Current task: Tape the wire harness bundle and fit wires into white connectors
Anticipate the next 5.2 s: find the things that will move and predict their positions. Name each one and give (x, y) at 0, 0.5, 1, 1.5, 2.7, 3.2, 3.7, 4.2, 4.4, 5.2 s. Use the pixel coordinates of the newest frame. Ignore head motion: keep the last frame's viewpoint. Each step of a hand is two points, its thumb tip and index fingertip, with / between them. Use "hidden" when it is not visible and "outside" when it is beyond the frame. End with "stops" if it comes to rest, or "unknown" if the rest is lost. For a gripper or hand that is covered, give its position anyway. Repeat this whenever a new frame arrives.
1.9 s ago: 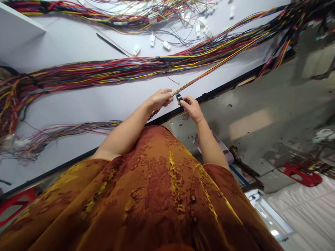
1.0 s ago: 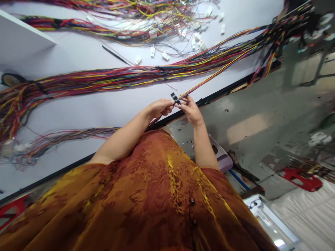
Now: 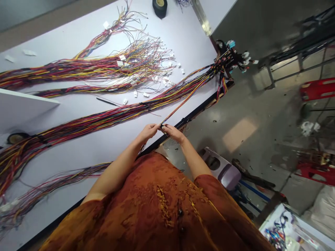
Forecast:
black tape roll: (163, 128) (161, 127) (166, 126) (166, 122) (166, 122) (113, 157) (72, 194) (69, 183) (70, 184) hidden
orange multicolored wire branch: (162, 124) (161, 121) (157, 117) (147, 123) (131, 137) (124, 142) (119, 150) (117, 150) (117, 148) (120, 151)
left hand: (161, 125)/(159, 130) (160, 124)/(158, 127) (157, 121)/(156, 123) (114, 152)/(117, 156) (62, 187)/(74, 182) (60, 191)/(66, 190) (56, 199)/(64, 197) (48, 206)/(59, 204) (51, 203)/(59, 201) (58, 200)/(63, 199)
right hand: (160, 128)/(159, 128) (159, 126)/(160, 128) (157, 127)/(162, 127) (151, 118)/(152, 121) (109, 152)/(111, 150) (105, 166)/(106, 165) (47, 210)/(58, 202) (59, 205)/(68, 192) (57, 206)/(65, 199) unknown

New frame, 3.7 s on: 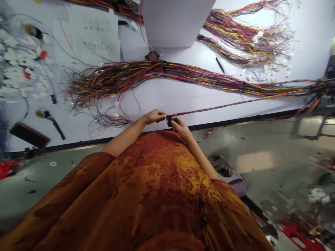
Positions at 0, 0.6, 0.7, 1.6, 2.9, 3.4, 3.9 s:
black tape roll: (169, 121) (167, 112) (169, 114) hidden (188, 114) stops
orange multicolored wire branch: (199, 111) (201, 110) (200, 108) (199, 113) (175, 84) (194, 86) (194, 86)
red and dark wire branch: hidden hidden hidden hidden (258, 118) (258, 118) (275, 116)
left hand: (169, 117)/(167, 120) (168, 118)/(168, 122) (168, 117)/(167, 120) (171, 119)/(168, 121) (122, 88)/(114, 88) (201, 103)/(195, 104) (201, 97)/(194, 102)

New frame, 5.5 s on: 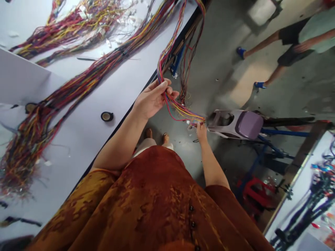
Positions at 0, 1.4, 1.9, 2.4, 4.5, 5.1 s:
black tape roll: (107, 116) (107, 116) (107, 116) (107, 116) hidden (143, 67)
red and dark wire branch: (163, 87) (121, 88) (128, 74) (148, 73) (147, 75) (145, 74)
right hand: (198, 123)/(194, 125) (121, 42)/(118, 47) (120, 49)/(116, 50) (146, 59)/(145, 63) (127, 77)/(128, 78) (140, 59)/(144, 67)

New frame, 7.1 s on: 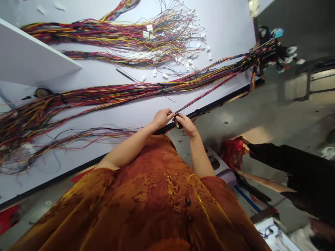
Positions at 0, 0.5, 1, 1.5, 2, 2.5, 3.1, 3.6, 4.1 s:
black tape roll: (178, 122) (175, 121) (172, 120) (169, 119) (169, 119) (169, 119) (108, 142) (79, 145) (84, 143)
red and dark wire branch: (175, 114) (167, 108) (168, 106) (130, 126) (107, 132) (113, 129) (111, 130) (89, 144) (89, 146)
left hand: (174, 114)/(172, 118) (169, 109)/(168, 111) (166, 103)/(167, 111) (84, 148)/(88, 151) (76, 144)/(85, 140) (80, 147)/(90, 146) (77, 150)/(84, 147) (71, 157)/(78, 157) (62, 162)/(70, 164)
right hand: (175, 116)/(173, 116) (161, 124)/(163, 127) (159, 119)/(163, 117) (139, 116)/(138, 118) (65, 143)/(72, 141) unknown

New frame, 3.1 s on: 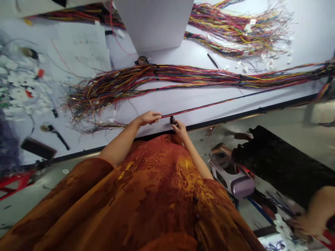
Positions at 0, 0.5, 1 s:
black tape roll: (173, 121) (162, 115) (163, 115)
red and dark wire branch: (202, 107) (192, 114) (194, 115)
left hand: (163, 118)/(163, 119) (162, 124)/(163, 125) (163, 125)/(162, 129)
right hand: (173, 124)/(174, 123) (159, 117)/(161, 117) (162, 127)/(164, 121)

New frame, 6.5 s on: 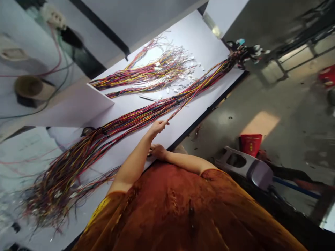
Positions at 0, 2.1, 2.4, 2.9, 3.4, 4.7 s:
black tape roll: hidden (183, 121) (199, 114) (197, 111) (193, 105) (197, 113)
yellow and red wire branch: (167, 121) (203, 103) (194, 107) (193, 109) (196, 107) (194, 109)
left hand: (168, 122)/(169, 126) (205, 102)/(205, 106) (195, 106)/(197, 111) (195, 108)/(194, 113) (199, 108)/(197, 113) (194, 109)/(193, 112)
right hand: (152, 151)/(151, 152) (187, 126)/(188, 127) (200, 116)/(201, 119) (199, 112)/(200, 115) (198, 100)/(199, 102) (196, 109)/(195, 112)

